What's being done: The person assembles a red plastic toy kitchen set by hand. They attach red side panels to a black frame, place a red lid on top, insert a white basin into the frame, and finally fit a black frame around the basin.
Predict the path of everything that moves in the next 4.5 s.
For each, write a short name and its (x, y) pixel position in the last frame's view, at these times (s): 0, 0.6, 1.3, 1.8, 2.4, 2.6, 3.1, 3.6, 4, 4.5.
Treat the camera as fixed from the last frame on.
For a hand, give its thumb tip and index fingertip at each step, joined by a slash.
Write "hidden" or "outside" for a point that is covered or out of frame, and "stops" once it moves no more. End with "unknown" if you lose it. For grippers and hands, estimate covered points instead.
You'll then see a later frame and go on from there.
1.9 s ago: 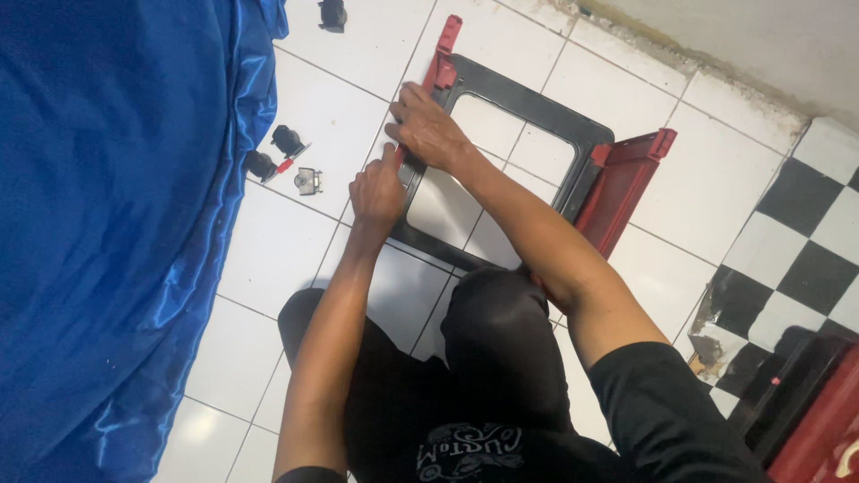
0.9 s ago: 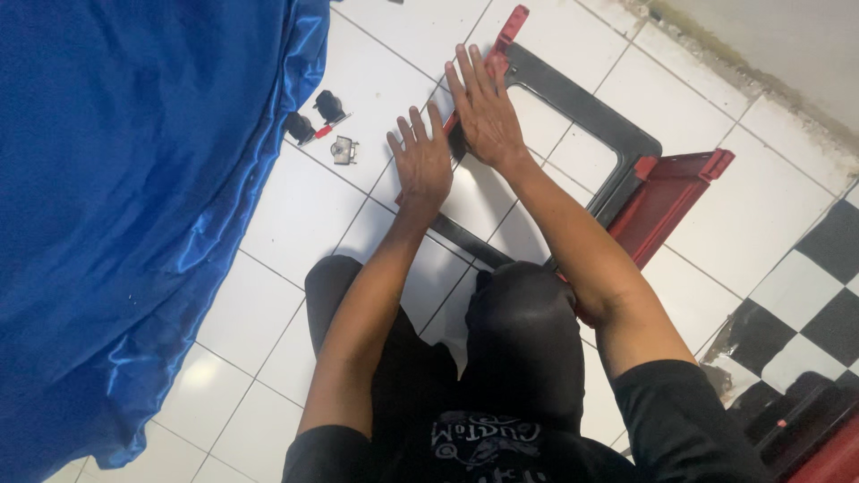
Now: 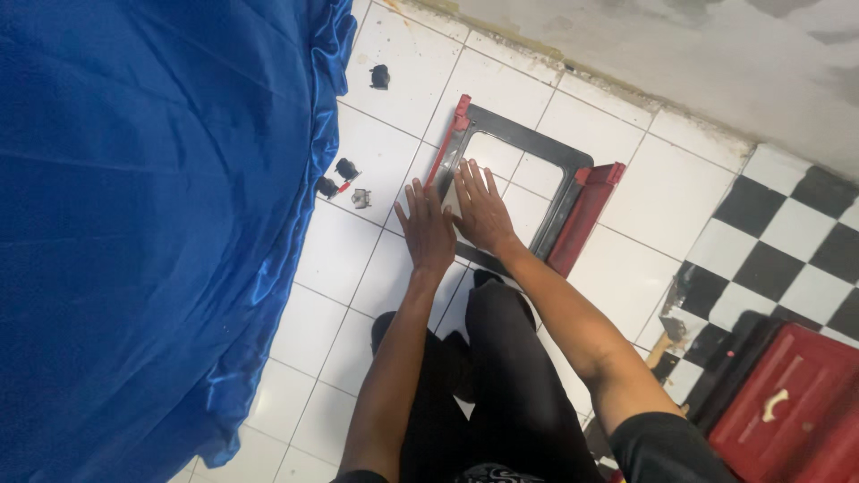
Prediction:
left hand: (448, 209)/(429, 184) (471, 305)/(438, 249) (546, 418)/(516, 306) outside/(742, 348) outside outside outside outside outside outside
right hand: (447, 210)/(459, 170) (474, 298)/(530, 212) (562, 430)/(698, 306) outside outside outside outside outside outside outside

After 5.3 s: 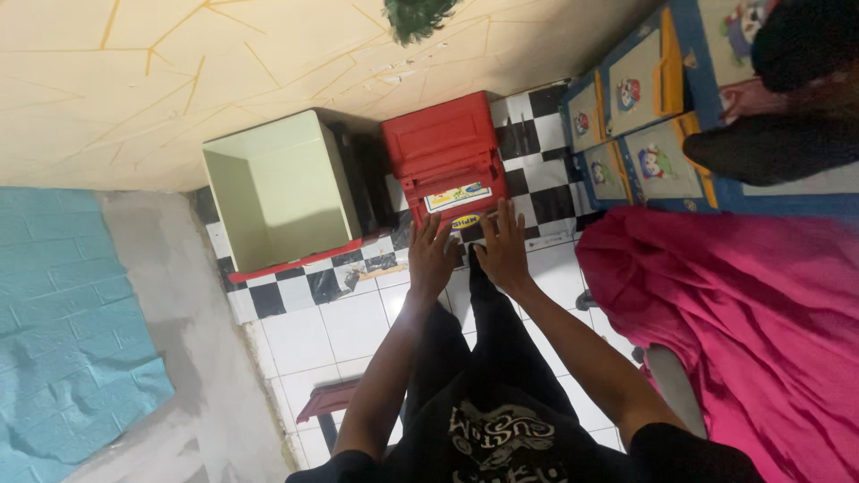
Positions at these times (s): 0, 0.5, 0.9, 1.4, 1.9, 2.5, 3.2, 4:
wide red plastic back panel: (438, 133) (438, 133) (438, 133) (440, 142) (440, 142) (441, 155) (436, 187) (428, 174)
left hand: (455, 241)/(449, 222) (450, 191)/(443, 171) (441, 179)/(434, 160) (437, 173)/(435, 159) (434, 168)/(434, 154) (434, 187)/(434, 163) (425, 232)/(435, 206) (422, 228)/(432, 206)
right hand: (475, 247)/(484, 214) (468, 200)/(467, 169) (465, 171)/(460, 151) (460, 169)/(455, 155) (458, 159)/(445, 146) (465, 182)/(447, 160) (461, 220)/(448, 195) (462, 219)/(450, 199)

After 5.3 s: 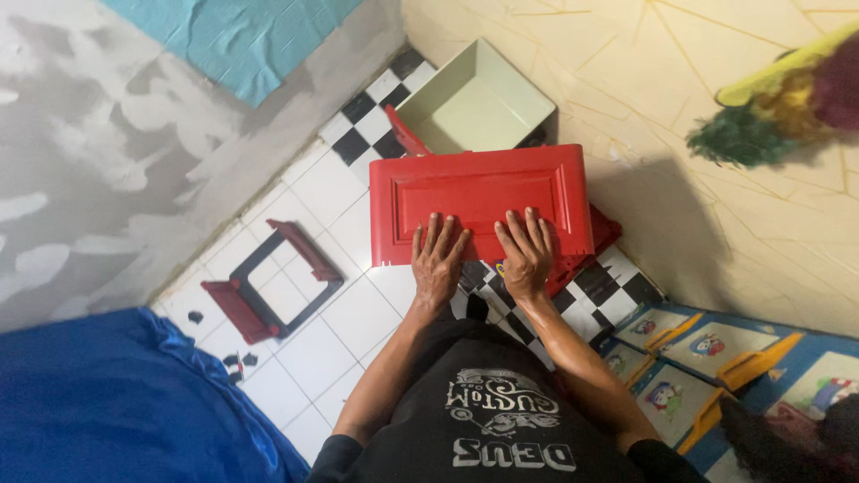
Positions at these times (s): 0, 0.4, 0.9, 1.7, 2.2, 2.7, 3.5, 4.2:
wide red plastic back panel: (479, 204) (420, 236) (316, 291) (221, 351) (175, 330) (131, 314) (187, 256) (222, 241)
left hand: (456, 253)/(468, 229) (409, 287)/(415, 262) (317, 331)/(316, 316) (228, 389)/(221, 371) (181, 371)/(175, 349) (138, 348)/(131, 328) (185, 279)/(189, 266) (211, 251)/(219, 243)
right hand: (514, 239)/(498, 223) (466, 260)/(443, 248) (368, 294)/(339, 293) (265, 348)/(240, 347) (216, 331)/(190, 328) (160, 321)/(139, 315) (193, 265)/(186, 265) (220, 242)/(214, 244)

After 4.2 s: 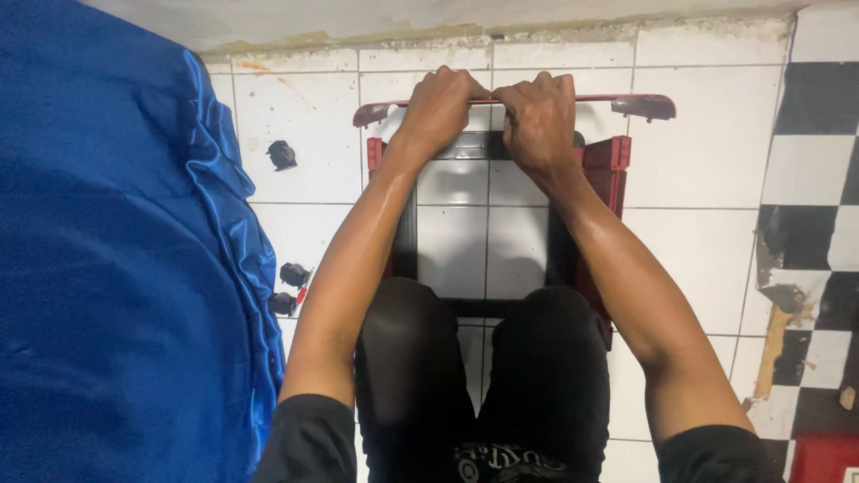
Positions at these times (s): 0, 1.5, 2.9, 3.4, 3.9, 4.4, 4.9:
wide red plastic back panel: (514, 105) (515, 119) (509, 117) (507, 120) (508, 120) (510, 126) (499, 119)
red plastic side panel: (377, 181) (373, 230) (374, 230) (378, 230) (379, 229) (379, 222) (380, 196)
left hand: (457, 98)/(489, 94) (375, 170)/(365, 132) (364, 176)/(362, 139) (366, 172)/(367, 137) (369, 162)/(364, 136) (371, 160)/(368, 133) (451, 138)/(462, 65)
right hand: (514, 107)/(498, 101) (398, 116)/(395, 109) (370, 118)/(376, 117) (368, 113)/(373, 114) (377, 120)/(379, 115) (374, 129)/(382, 128) (458, 120)/(459, 90)

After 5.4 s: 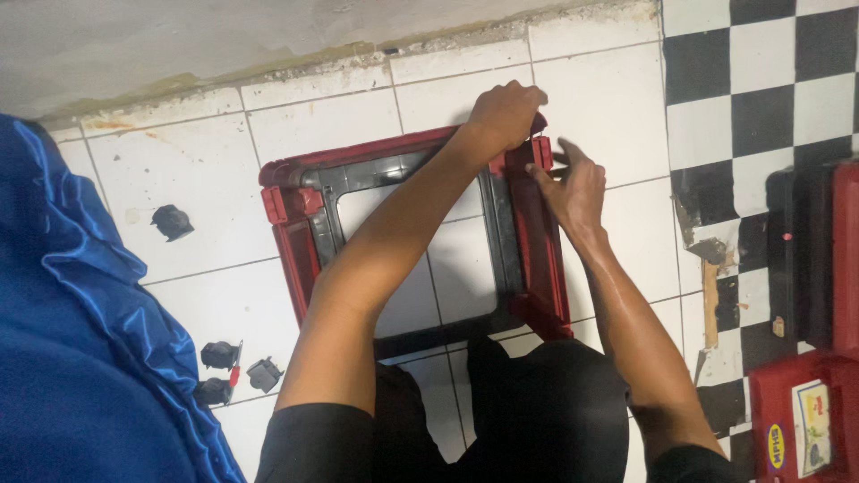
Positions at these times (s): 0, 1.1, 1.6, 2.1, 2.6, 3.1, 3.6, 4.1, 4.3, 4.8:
left hand: (531, 121)/(537, 108) (538, 117)/(536, 115) (543, 117)/(541, 119) (543, 121)/(544, 120) (518, 135)/(537, 107) (389, 158)/(400, 118) (385, 181)/(398, 112) (394, 174)/(369, 103) (415, 201)/(375, 142) outside
right hand: (528, 166)/(560, 135) (541, 160)/(549, 149) (543, 163)/(551, 151) (542, 162)/(550, 147) (530, 158)/(547, 138) (491, 145)/(467, 107) (461, 167)/(455, 110) (455, 173)/(475, 109) (450, 204)/(483, 137) outside/(742, 424)

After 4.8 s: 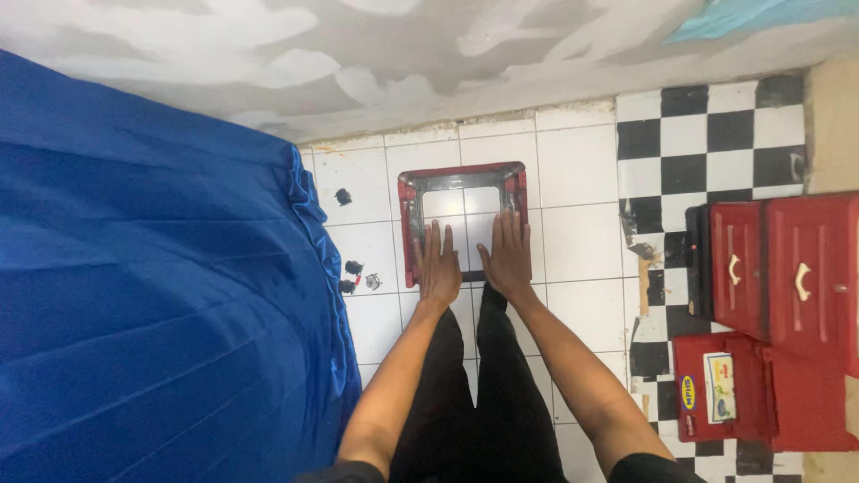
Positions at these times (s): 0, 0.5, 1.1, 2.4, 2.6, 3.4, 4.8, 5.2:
white drawer basin with red front: (819, 275) (819, 275) (819, 275) (819, 275) (819, 275) (819, 275) (819, 275) (850, 265)
left hand: (456, 255)/(447, 228) (457, 287)/(446, 255) (443, 259)/(445, 222) (608, 376)/(640, 352) (656, 417)/(694, 397) outside outside (831, 297)/(832, 298)
right hand: (479, 247)/(500, 217) (488, 280)/(517, 243) (480, 273)/(518, 224) (617, 396)/(670, 374) (667, 432)/(721, 419) outside outside (837, 348)/(845, 356)

